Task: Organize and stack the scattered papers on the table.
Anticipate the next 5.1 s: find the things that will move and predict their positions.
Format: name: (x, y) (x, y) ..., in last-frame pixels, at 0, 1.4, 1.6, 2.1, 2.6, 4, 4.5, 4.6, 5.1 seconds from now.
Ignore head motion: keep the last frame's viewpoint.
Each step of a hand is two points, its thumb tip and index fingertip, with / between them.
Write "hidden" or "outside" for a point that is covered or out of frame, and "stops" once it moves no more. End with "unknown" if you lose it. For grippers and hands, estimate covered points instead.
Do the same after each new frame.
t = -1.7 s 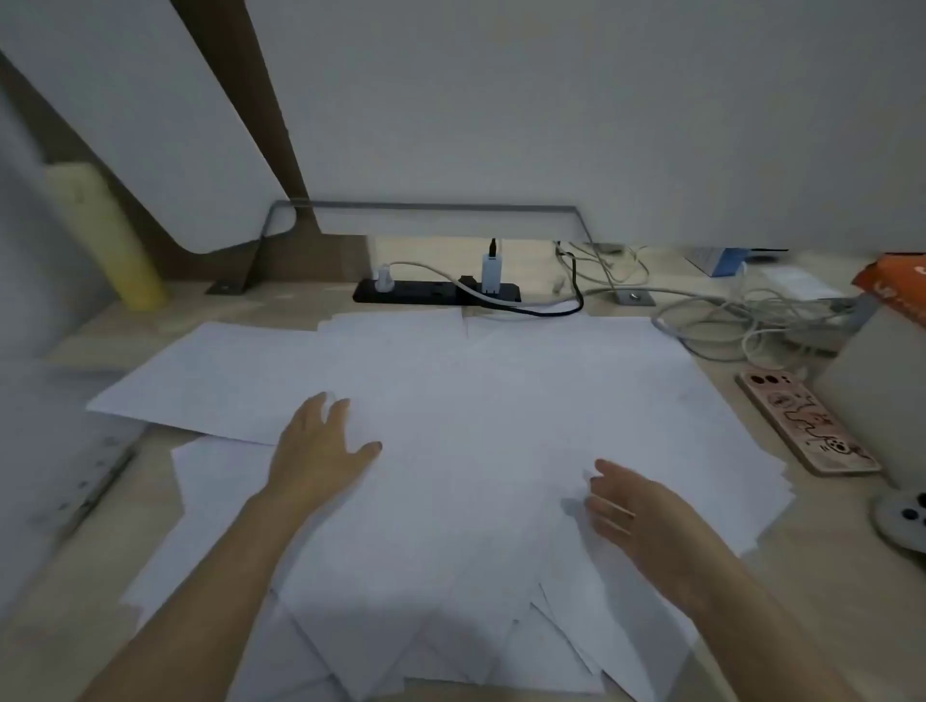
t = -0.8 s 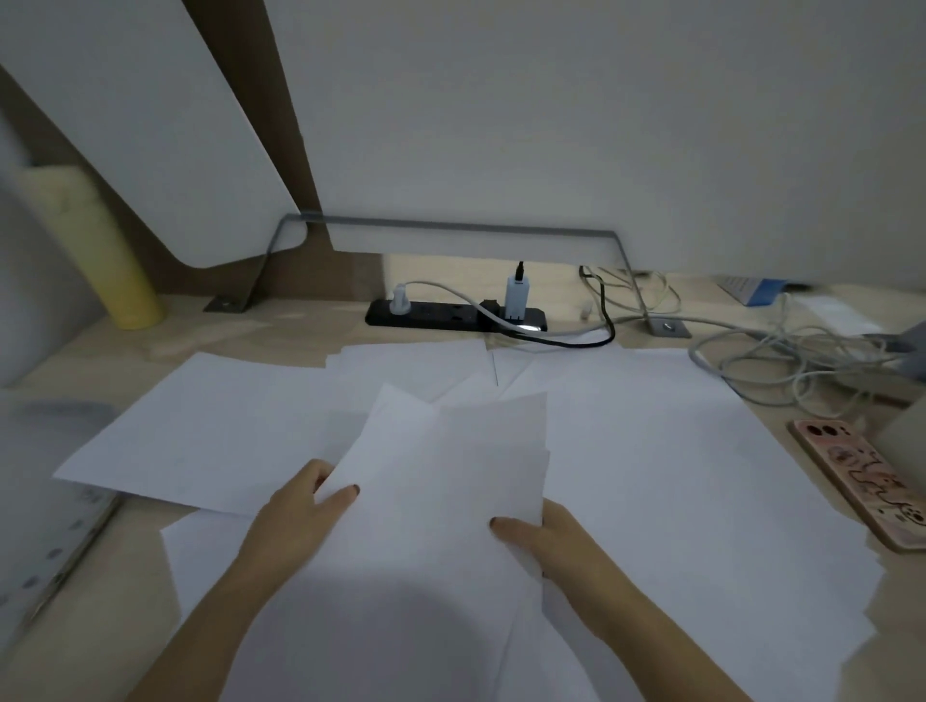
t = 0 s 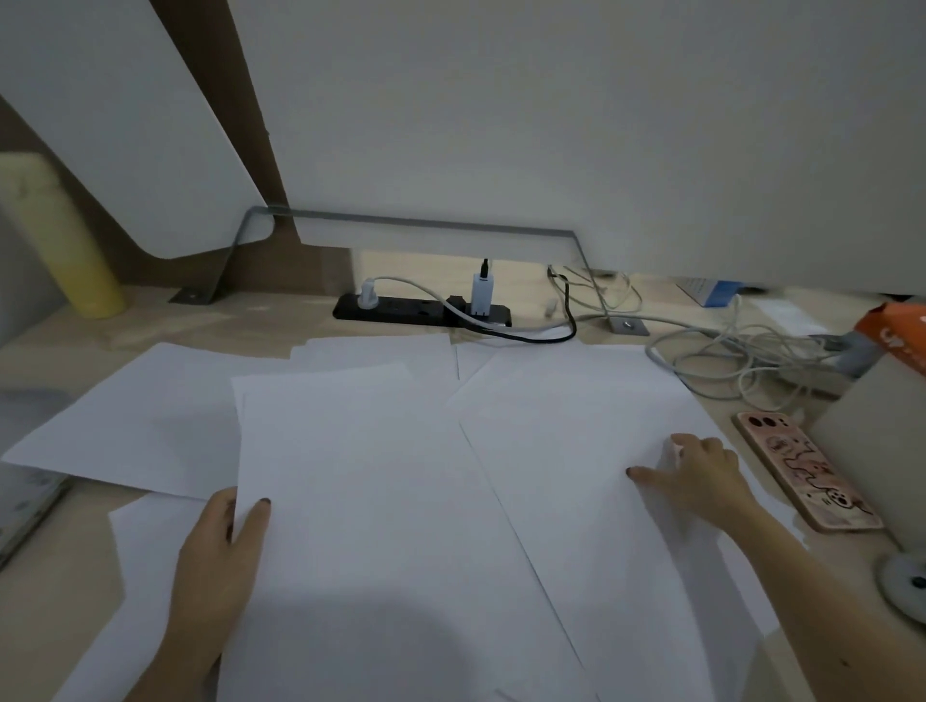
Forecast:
stack of white paper: (369, 528) (356, 531) (363, 517) (361, 521) (356, 525) (473, 509) (461, 526) (459, 529) (448, 545)
fanned bunch of white sheets: (593, 492) (560, 505) (599, 464) (686, 289) outside (606, 384) hidden hidden hidden
left hand: (267, 495)/(270, 490) (269, 505)/(280, 497) (266, 505)/(280, 501) (258, 503)/(265, 493) (268, 502)/(273, 492) (399, 473)/(364, 422) unknown
right hand: (630, 466)/(675, 436) (621, 489)/(613, 487) (645, 451)/(644, 471) (783, 291)/(771, 279) (743, 129)/(711, 112) (654, 437)/(608, 407) unknown

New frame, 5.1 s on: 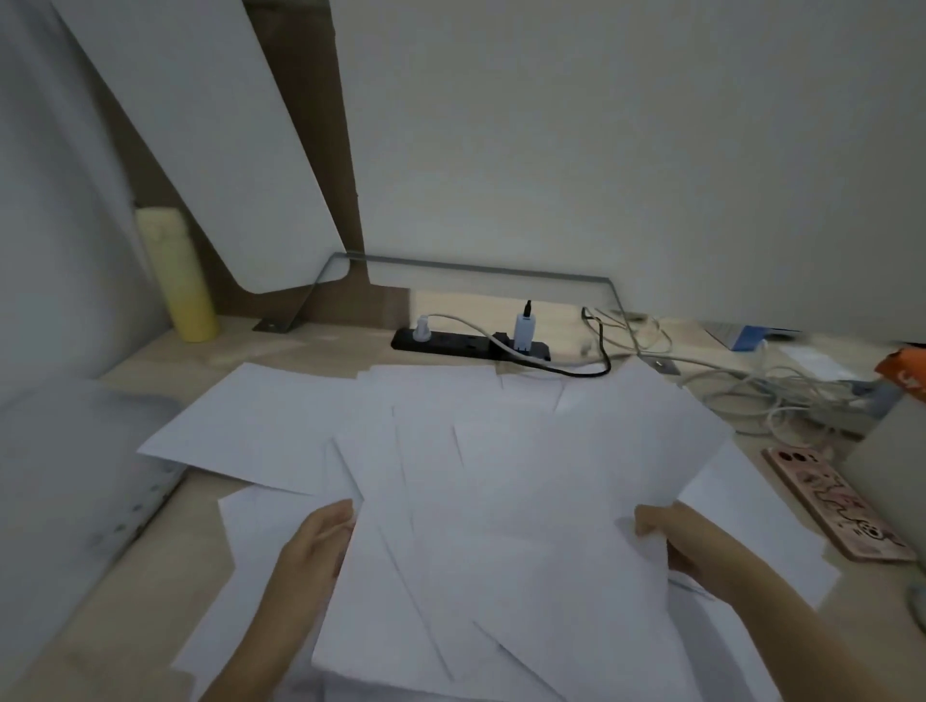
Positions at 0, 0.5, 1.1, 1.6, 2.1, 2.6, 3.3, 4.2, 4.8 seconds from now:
stack of white paper: (499, 550) (485, 530) (455, 532) (478, 522) (509, 531) (498, 546) (499, 529) (507, 518) (496, 531)
left hand: (356, 525)/(361, 501) (377, 514)/(365, 488) (377, 512)/(371, 502) (377, 525)/(386, 527) (359, 529)/(382, 541) (388, 537)/(396, 578) (449, 457)/(404, 418) (376, 430)/(376, 429) (382, 506)/(391, 489)
right hand: (629, 533)/(631, 529) (566, 494)/(562, 478) (553, 498)/(532, 493) (601, 469)/(574, 457) (648, 484)/(619, 469) (625, 533)/(607, 536) (649, 538)/(630, 536) (702, 533)/(687, 524) (606, 492)/(595, 502)

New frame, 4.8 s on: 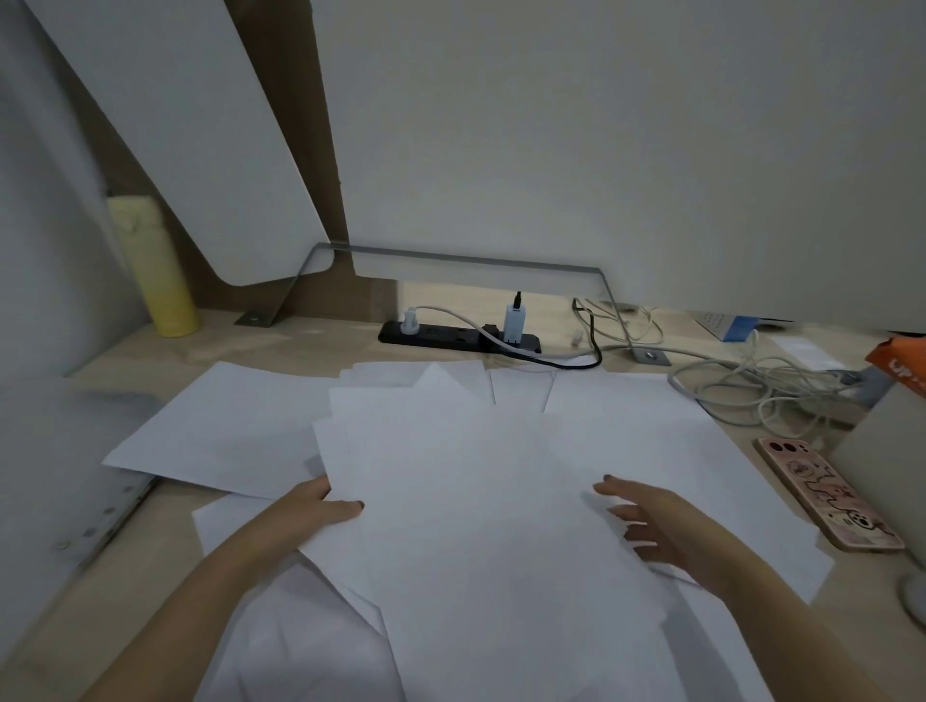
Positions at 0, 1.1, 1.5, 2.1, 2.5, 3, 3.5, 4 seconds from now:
stack of white paper: (485, 528) (489, 555) (474, 555) (511, 519) (529, 524) (507, 516) (476, 543) (463, 500)
left hand: (366, 505)/(376, 486) (347, 530)/(370, 542) (366, 569)/(373, 555) (361, 585)/(382, 540) (366, 418)/(376, 409) (357, 398)/(353, 389) (363, 511)/(379, 509) (385, 473)/(392, 452)
right hand: (598, 486)/(586, 496) (586, 524)/(610, 530) (587, 551)/(582, 554) (623, 520)/(638, 517) (641, 536)/(652, 535) (612, 505)/(620, 509) (564, 489)/(572, 465) (541, 472)/(551, 454)

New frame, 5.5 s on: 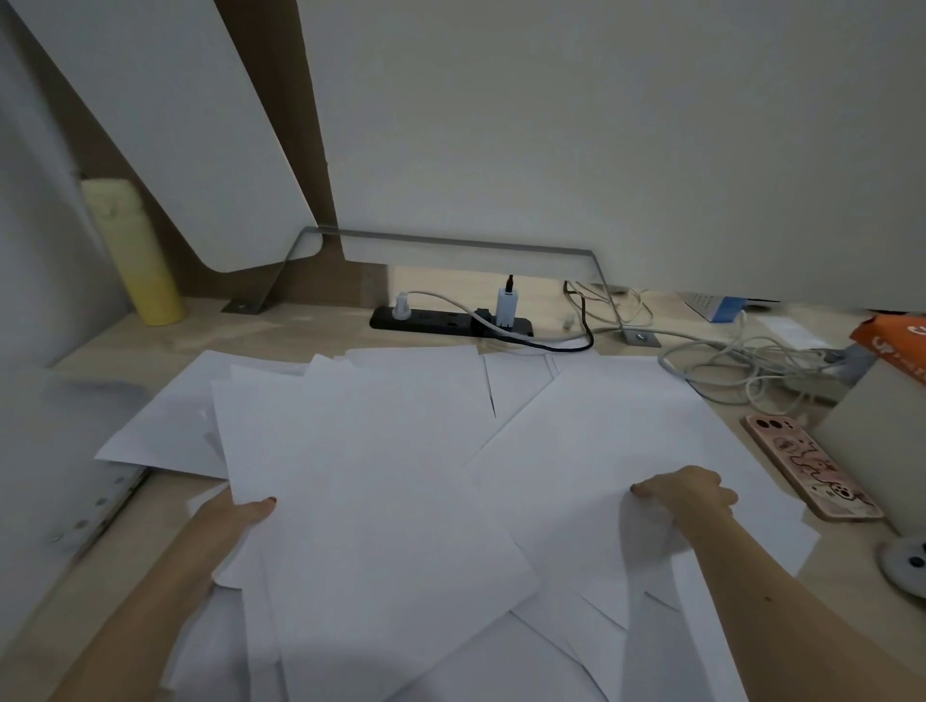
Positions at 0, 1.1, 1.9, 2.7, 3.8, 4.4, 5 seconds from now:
stack of white paper: (369, 514) (396, 511) (357, 330) (384, 374) (431, 387) (430, 390) (435, 397)
left hand: (272, 495)/(267, 481) (290, 450)/(310, 459) (252, 373)/(281, 337) (299, 315)/(326, 269) (365, 355)/(349, 331) (269, 270)/(321, 269) (350, 417)/(341, 389)
right hand: (634, 486)/(692, 495) (490, 446)/(485, 456) (468, 348)/(460, 314) (503, 336)/(477, 306) (528, 406)/(495, 364) (493, 438)/(479, 406) (498, 446)/(487, 409)

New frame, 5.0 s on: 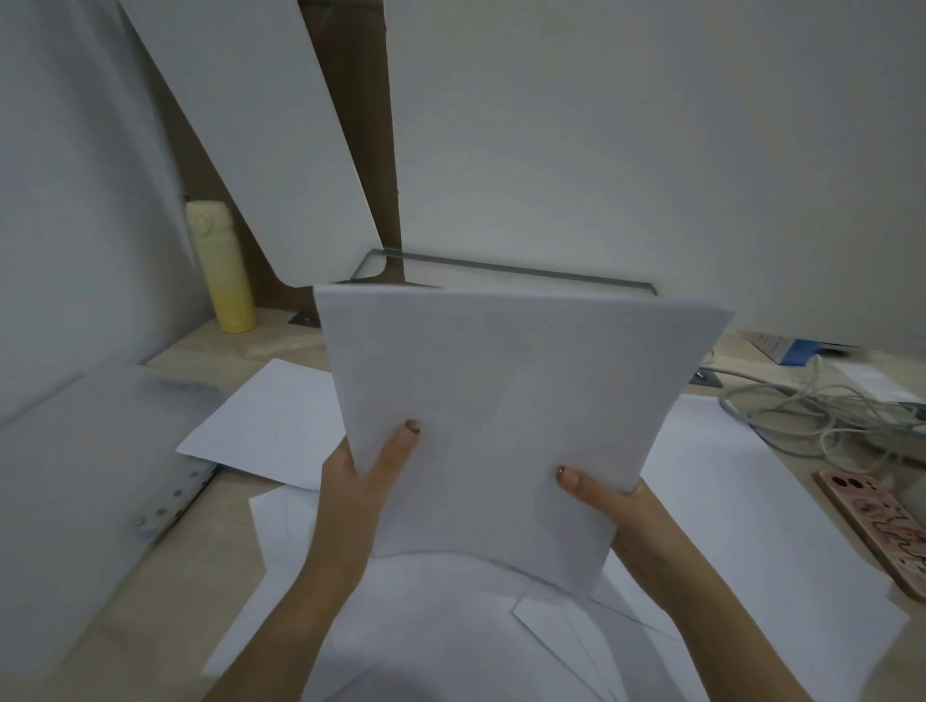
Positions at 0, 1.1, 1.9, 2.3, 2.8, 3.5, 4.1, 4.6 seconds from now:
stack of white paper: (499, 427) (316, 585) (312, 548) stops
stack of white paper: (738, 536) (738, 536) (738, 536) (767, 572) (903, 511) (697, 548) (655, 591) (627, 583)
left hand: (415, 439)/(405, 409) (249, 531)/(221, 496) (588, 562)/(566, 495) (589, 557)/(567, 491) (557, 510)/(566, 489) (536, 466)/(546, 461) (473, 451)/(470, 450) (497, 498)/(475, 483)
right hand: (557, 481)/(545, 441) (522, 566)/(496, 565) (875, 618)/(912, 634) (763, 571)/(757, 567) (911, 515)/(899, 484) (724, 539)/(707, 525) (752, 611)/(735, 590) (677, 587)/(668, 583)

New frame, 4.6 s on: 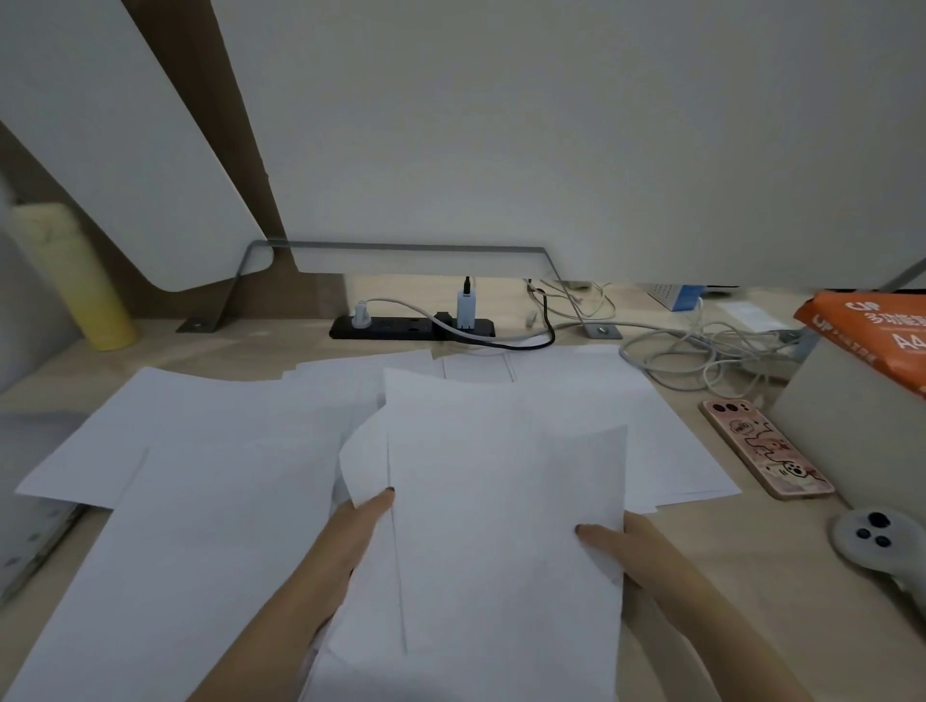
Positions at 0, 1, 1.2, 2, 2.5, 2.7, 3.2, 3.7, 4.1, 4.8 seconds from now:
stack of white paper: (492, 536) (470, 484) (472, 507) (495, 533) (488, 499) (474, 402) (484, 347) (468, 403) (473, 490) (461, 526)
few white paper sheets: (629, 412) (629, 412) (629, 412) (629, 412) (629, 412) (629, 412) (629, 412) (629, 412) (629, 412) (594, 423)
left hand: (397, 478)/(381, 468) (382, 413)/(393, 400) (369, 393)/(382, 397) (372, 438)/(406, 442) (426, 484)/(417, 461) (413, 410)/(416, 376) (414, 351)/(405, 315) (411, 435)/(403, 419) (405, 455)/(410, 451) (387, 492)/(378, 477)
right hand: (575, 529)/(568, 527) (564, 486)/(557, 503) (562, 516)/(545, 528) (575, 513)/(565, 508) (570, 498)/(565, 488) (594, 428)/(578, 407) (593, 386)/(556, 333) (523, 427)/(505, 417) (552, 404)/(528, 417) (650, 449)/(694, 457)

